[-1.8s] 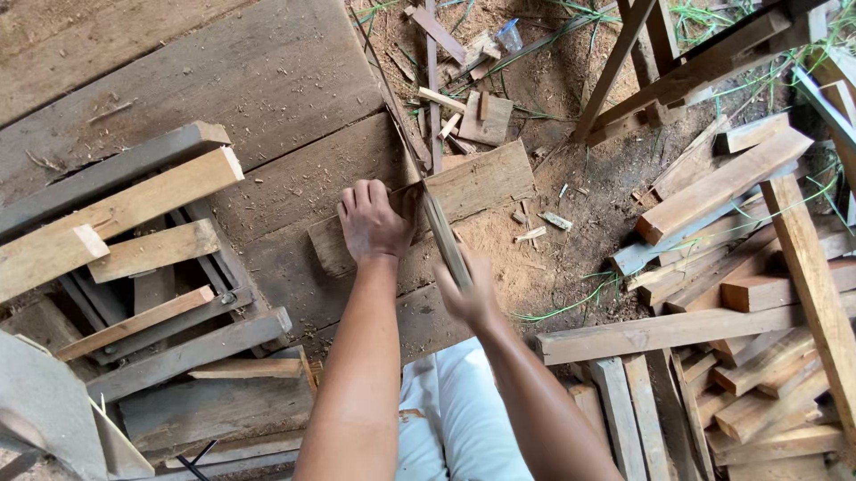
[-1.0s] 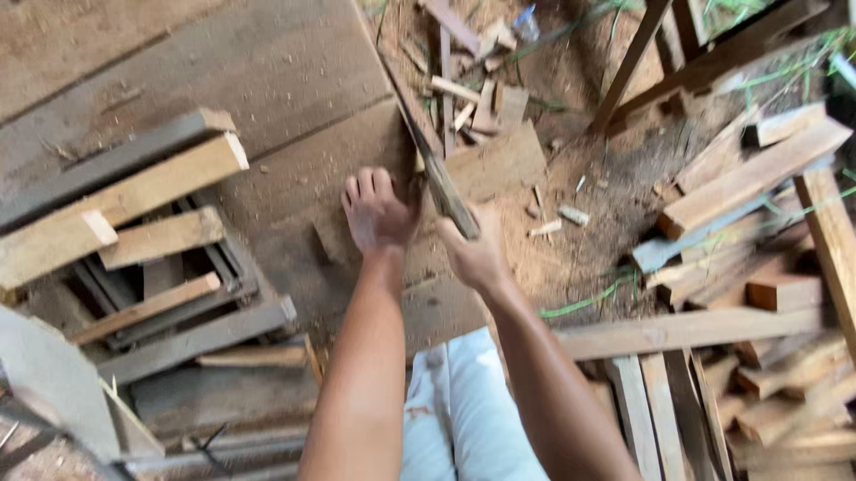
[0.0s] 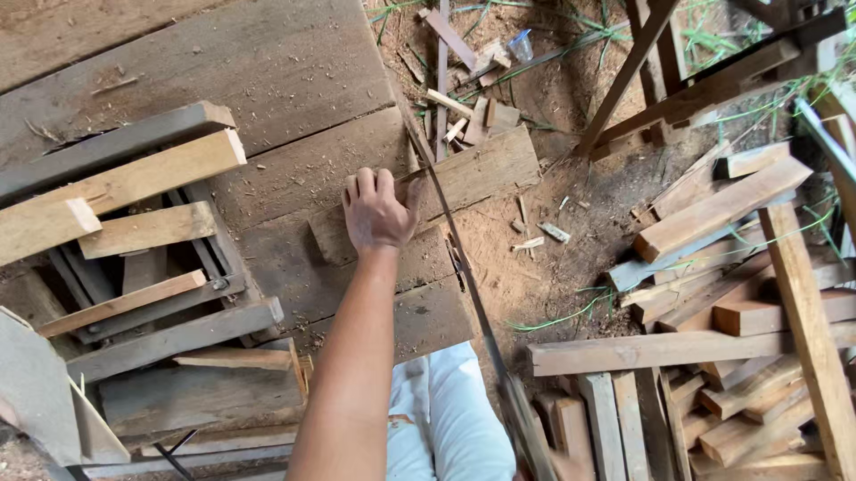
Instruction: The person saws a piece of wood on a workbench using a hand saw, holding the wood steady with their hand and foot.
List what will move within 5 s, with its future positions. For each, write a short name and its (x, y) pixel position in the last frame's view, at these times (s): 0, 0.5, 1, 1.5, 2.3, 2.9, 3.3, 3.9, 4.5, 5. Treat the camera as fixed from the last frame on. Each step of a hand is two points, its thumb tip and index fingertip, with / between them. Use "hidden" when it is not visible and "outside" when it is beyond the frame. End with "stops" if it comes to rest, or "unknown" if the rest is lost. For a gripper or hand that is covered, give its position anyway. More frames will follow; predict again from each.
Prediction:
hand saw with wooden handle: (481, 321) (462, 283) (443, 211) (420, 124) (453, 233) (463, 265) (433, 149) (439, 171) (481, 313) (477, 266)
left hand: (417, 178)/(384, 187) (422, 174)/(388, 180) (399, 166)/(382, 174) (417, 188)/(391, 183) (412, 178)/(385, 178) (430, 179)/(391, 178) (398, 191)/(390, 182) (426, 177)/(389, 189) stops
right hand: (500, 366)/(506, 373) (487, 396)/(493, 391) (461, 308)/(466, 310) (430, 191)/(433, 203) (475, 331)/(476, 323) (482, 365)/(481, 344) (445, 212)/(451, 226) (456, 237)/(451, 247) (488, 343)/(491, 346) (503, 368)/(508, 372)

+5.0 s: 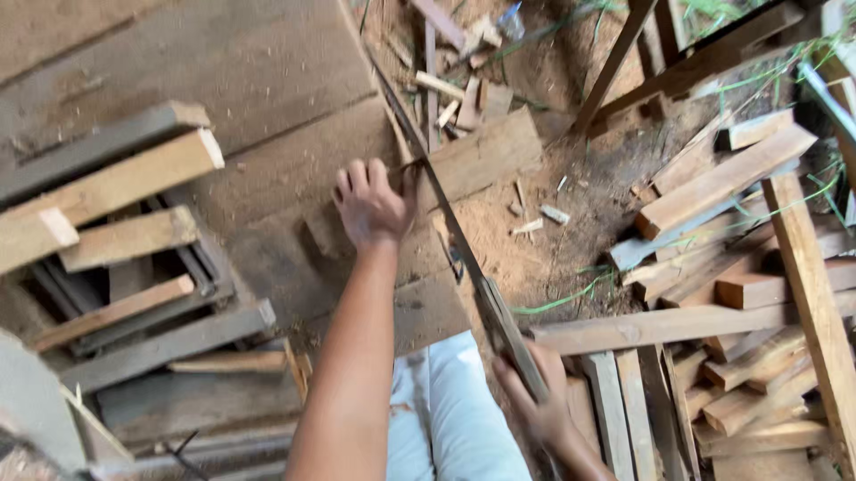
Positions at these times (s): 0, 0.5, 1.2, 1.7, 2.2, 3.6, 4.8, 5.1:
hand saw with wooden handle: (471, 261) (415, 145) (418, 133) (438, 193) (487, 320) (428, 181) (452, 219) (464, 184)
short wide wooden board: (423, 184) (426, 184) (430, 181) (421, 185) (429, 186) (413, 169) (437, 212) (415, 191)
left hand: (415, 173)/(381, 186) (378, 181)/(384, 178) (391, 181)/(381, 173) (414, 169)/(382, 180) (416, 166)/(387, 180) (424, 179)/(383, 183) (426, 260)/(394, 240) (399, 213)/(393, 193)
right hand: (500, 363)/(506, 367) (426, 214)/(442, 227) (430, 207)/(436, 221) (449, 245)/(450, 254) (499, 354)/(499, 358) (466, 266)/(473, 278) (469, 301)/(471, 309) (495, 282)/(500, 290)

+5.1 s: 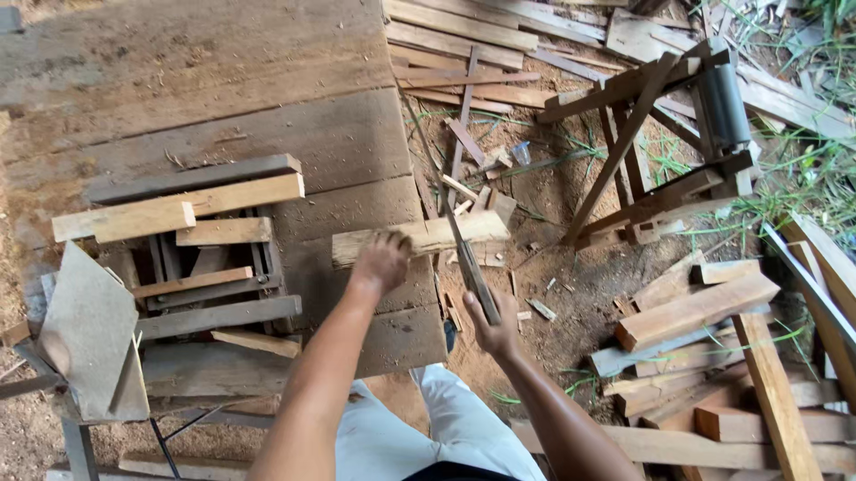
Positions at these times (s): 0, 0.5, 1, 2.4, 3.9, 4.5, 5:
hand saw with wooden handle: (452, 224) (454, 269) (454, 271) (457, 361) (448, 299) (419, 203) (431, 250)
short wide wooden board: (420, 238) (416, 251) (418, 258) (425, 247) (428, 246) (420, 243) (418, 236)
left hand: (406, 251)/(404, 239) (402, 268)/(407, 250) (423, 281)/(395, 235) (410, 235)/(392, 238) (416, 223)/(397, 231) (404, 222)/(387, 231) (407, 228)/(384, 234)
right hand: (467, 295)/(474, 311) (468, 344)/(479, 357) (452, 344)/(458, 351) (463, 455)/(472, 465) (454, 370)/(450, 376) (420, 237)/(422, 250) (445, 303)/(447, 316)

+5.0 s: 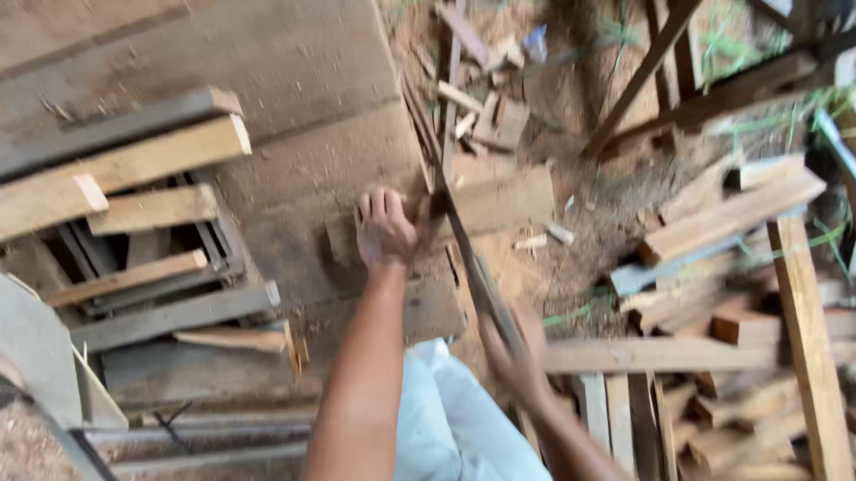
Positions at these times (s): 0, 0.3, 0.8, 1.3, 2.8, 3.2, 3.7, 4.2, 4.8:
hand saw with wooden handle: (463, 243) (460, 220) (453, 176) (463, 208) (475, 275) (447, 357) (545, 334) (531, 353) (515, 358)
short wide wooden board: (441, 214) (449, 223) (450, 206) (449, 210) (451, 219) (459, 216) (465, 222) (473, 218) (439, 213)
left hand: (428, 206)/(397, 209) (432, 204)/(401, 211) (438, 194)/(406, 198) (441, 202)/(409, 204) (442, 199)/(408, 204) (434, 196)/(405, 207) (453, 202)/(422, 208) (473, 230)/(430, 187) (421, 229)/(410, 215)
right hand: (484, 316)/(486, 330) (462, 294)/(467, 299) (452, 245)/(455, 254) (476, 280)/(472, 296) (486, 359)/(491, 364) outside/(523, 447) outside/(613, 423) (561, 473)/(563, 456) outside

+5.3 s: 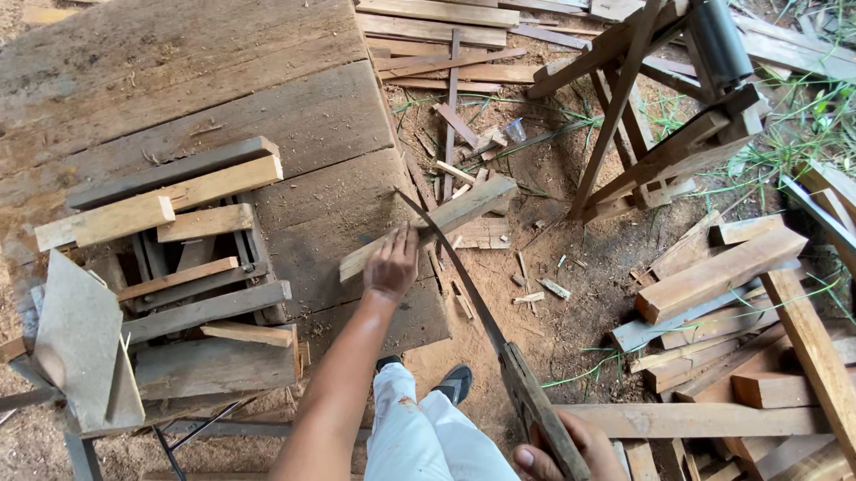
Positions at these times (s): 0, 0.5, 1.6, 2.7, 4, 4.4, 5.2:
hand saw with wooden handle: (487, 321) (505, 296) (467, 278) (439, 263) (450, 293) (439, 263) (442, 264)
left hand: (406, 242)/(410, 226) (417, 244)/(400, 242) (435, 255)/(410, 217) (408, 204)/(387, 211) (399, 206)/(389, 212) (386, 208)/(387, 211) (404, 208)/(390, 216)
right hand: (517, 450)/(531, 437) (534, 446)/(539, 426) (482, 378)/(494, 387) (452, 328)/(457, 344) (466, 363)/(470, 367) (459, 330)/(462, 334) (458, 325)/(463, 330)

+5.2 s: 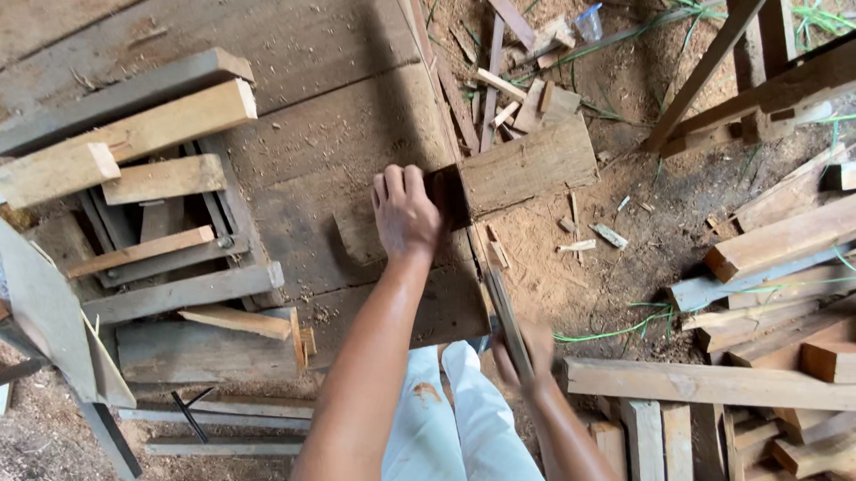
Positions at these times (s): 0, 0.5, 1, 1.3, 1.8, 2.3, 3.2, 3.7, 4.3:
hand saw with wooden handle: (481, 254) (496, 278) (481, 219) (494, 197) (481, 226) (485, 274) (480, 243) (481, 216) (540, 217)
short wide wooden board: (464, 190) (467, 191) (473, 203) (469, 197) (470, 194) (472, 194) (475, 187) (478, 194) (485, 207)
left hand: (437, 178)/(417, 186) (437, 178)/(420, 187) (447, 176)/(429, 187) (441, 180)/(428, 185) (441, 177)/(425, 182) (418, 171)/(425, 172) (440, 166)/(419, 177) (451, 176)/(427, 181) (482, 252)/(458, 174)
right hand: (496, 337)/(501, 342) (510, 353)/(514, 363) (493, 314)/(490, 326) (527, 297)/(520, 315) (493, 326)/(492, 334) (493, 378)/(500, 386) (496, 347)/(497, 346) (491, 308)/(497, 320) (551, 332)/(545, 320)

